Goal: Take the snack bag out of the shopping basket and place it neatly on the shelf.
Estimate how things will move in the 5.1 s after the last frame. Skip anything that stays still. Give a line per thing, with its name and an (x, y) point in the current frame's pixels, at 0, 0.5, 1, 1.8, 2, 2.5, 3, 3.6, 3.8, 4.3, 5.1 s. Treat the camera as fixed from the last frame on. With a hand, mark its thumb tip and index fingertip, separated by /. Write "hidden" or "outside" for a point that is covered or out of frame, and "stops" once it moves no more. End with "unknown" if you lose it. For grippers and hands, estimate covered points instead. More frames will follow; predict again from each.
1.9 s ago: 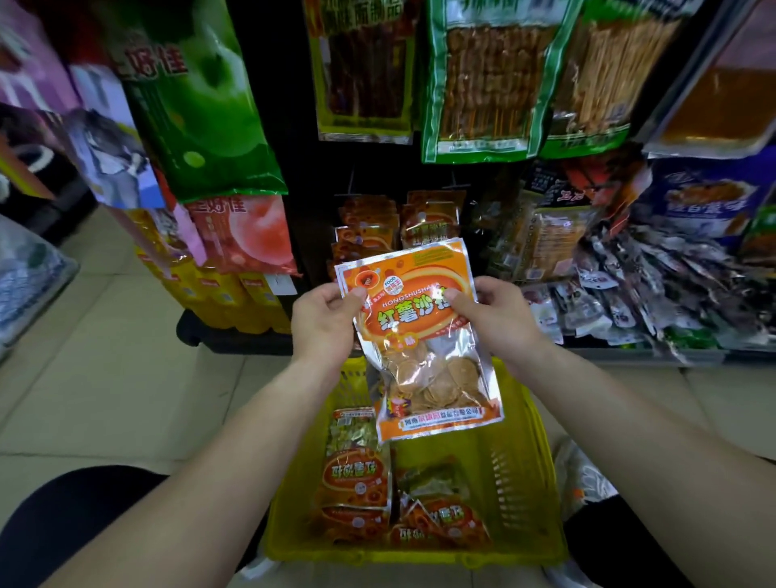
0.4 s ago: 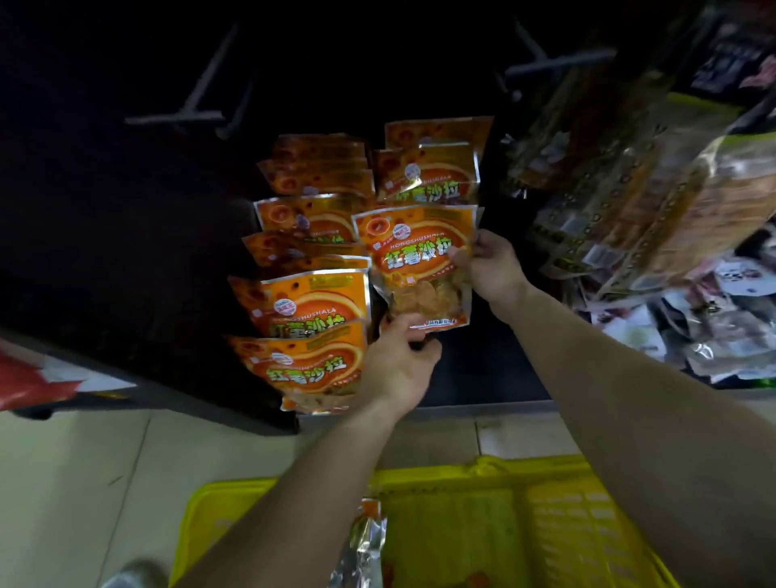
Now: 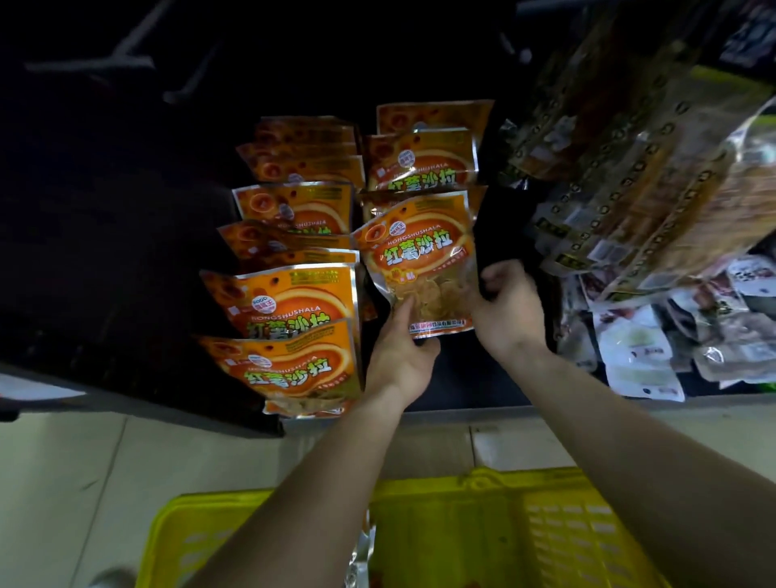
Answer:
orange sweet potato snack bag: outside outside outside outside outside outside (356, 577) (350, 575) (343, 574) outside (385, 568)
left hand: (436, 337)/(412, 291) (426, 320)/(409, 275) (415, 497)/(397, 426) outside outside outside outside outside outside outside outside
right hand: (463, 279)/(481, 276) (460, 308)/(448, 270) (531, 455)/(523, 388) outside outside outside/(509, 572) outside outside outside outside outside

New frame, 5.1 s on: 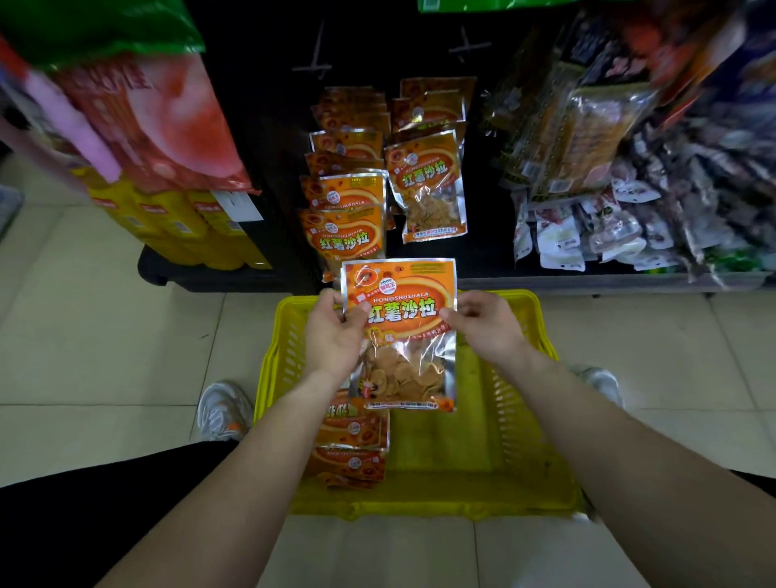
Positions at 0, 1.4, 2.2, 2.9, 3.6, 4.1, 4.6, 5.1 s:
orange sweet potato snack bag: (398, 330) (429, 197) (431, 186) hidden hidden hidden hidden hidden
orange sweet potato snack bag: (403, 333) (430, 194) (432, 189) (424, 189) stops
stack of orange snack bags: (354, 418) (354, 418) (354, 418) (354, 418) (337, 385) (337, 386) (372, 363) (426, 321)
left hand: (366, 300)/(358, 308) (445, 237)/(436, 217) (438, 236)/(426, 207) (343, 353)/(332, 324) (322, 398)/(322, 380) (320, 397)/(319, 378) (336, 384)/(307, 345) (363, 258)/(357, 267)
right hand: (438, 309)/(446, 311) (454, 187)/(457, 188) (454, 232)/(442, 211) (430, 321)/(425, 298) (381, 442)/(368, 396) (379, 429)/(362, 396) (397, 338)/(404, 347) (461, 246)/(458, 222)

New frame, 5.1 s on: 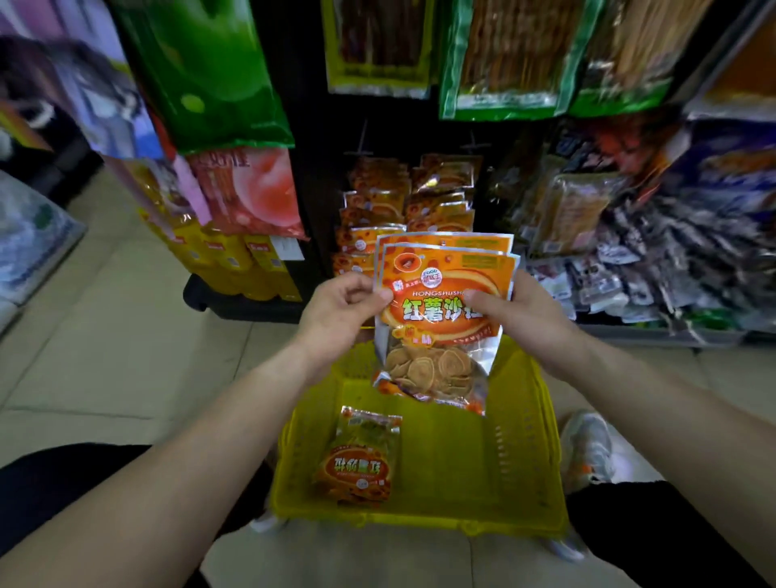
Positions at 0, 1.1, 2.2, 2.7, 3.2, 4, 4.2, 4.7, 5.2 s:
stack of orange snack bags: (439, 321) (434, 269) (477, 281) (456, 249) (443, 258) (442, 259) (437, 264) stops
orange sweet potato snack bag: (361, 455) (361, 455) (361, 455) (361, 455) (361, 455) (361, 455) (361, 455) (356, 448) (356, 415)
orange sweet potato snack bag: hidden hidden hidden hidden hidden hidden hidden (358, 494) (355, 424)
left hand: (390, 293)/(385, 300) (374, 245)/(382, 251) (424, 277)/(423, 270) (403, 283)/(399, 277) (448, 302)/(436, 278) (433, 308)/(427, 288) (399, 339)/(396, 318) (328, 420)/(331, 404) (328, 398)/(332, 387)
right hand: (464, 289)/(462, 271) (469, 230)/(468, 236) (512, 252)/(512, 257) (477, 227)/(483, 234) (460, 250)/(470, 246) (473, 293)/(481, 289) (471, 316)/(471, 308) (395, 477)/(378, 440) (386, 419)/(387, 417)

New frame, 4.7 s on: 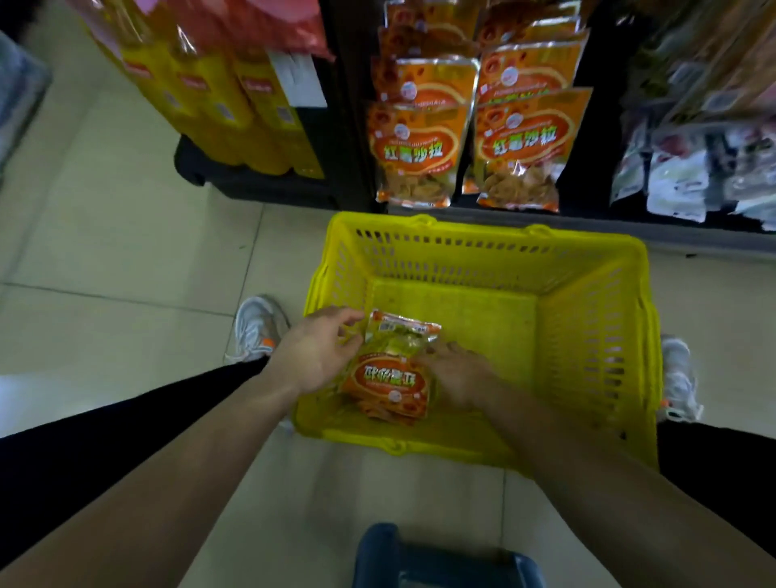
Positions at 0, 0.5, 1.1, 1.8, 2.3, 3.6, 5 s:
orange sweet potato snack bag: (392, 366) (393, 334) (470, 230) (438, 197) (471, 170) (498, 181) (554, 148)
orange sweet potato snack bag: (390, 410) (390, 338) (616, 236) (728, 63) (652, 68) (548, 137) (567, 118)
left hand: (360, 336)/(363, 316) (359, 308)/(364, 295) (419, 206)/(404, 189) (412, 115)/(404, 100) (449, 51)/(438, 56) (463, 53)/(456, 96) (493, 184)/(491, 178)
right hand: (434, 396)/(415, 354) (427, 333)/(427, 330) (572, 215)/(589, 241) outside/(748, 16) (688, 30)/(637, 63) (602, 102)/(596, 74) (616, 85)/(610, 83)

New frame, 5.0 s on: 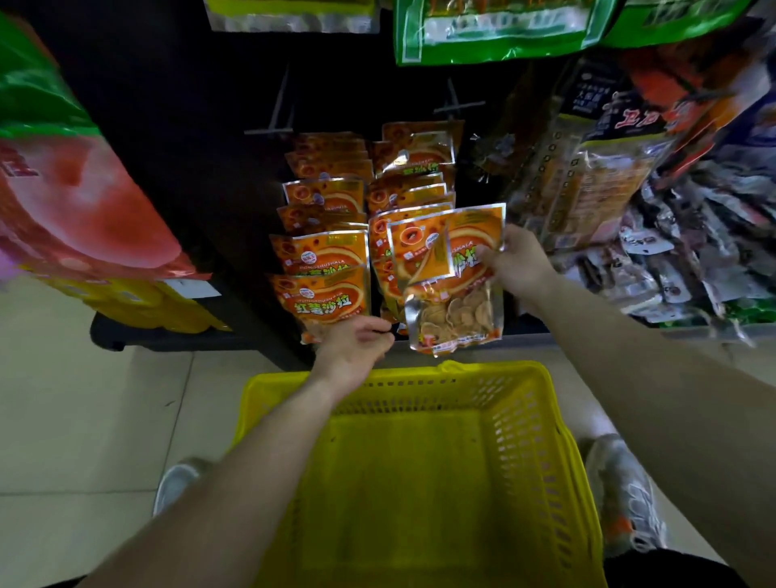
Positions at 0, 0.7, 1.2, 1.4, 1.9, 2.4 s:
orange sweet potato snack bag: (451, 281) (428, 273) (431, 276) (431, 262) (437, 292) (414, 288)
orange sweet potato snack bag: (446, 269) (425, 260) (427, 259) (423, 245) (435, 257) (436, 250)
left hand: (392, 337)/(391, 329) (420, 318)/(406, 287) (416, 320)/(411, 288) (420, 308)/(416, 276) (417, 324)/(412, 296) (406, 306)/(381, 268)
right hand: (476, 244)/(473, 240) (442, 263)/(468, 254) (445, 301)/(453, 291) (452, 284)/(459, 275) (449, 296)/(470, 295) (455, 278)/(447, 285)

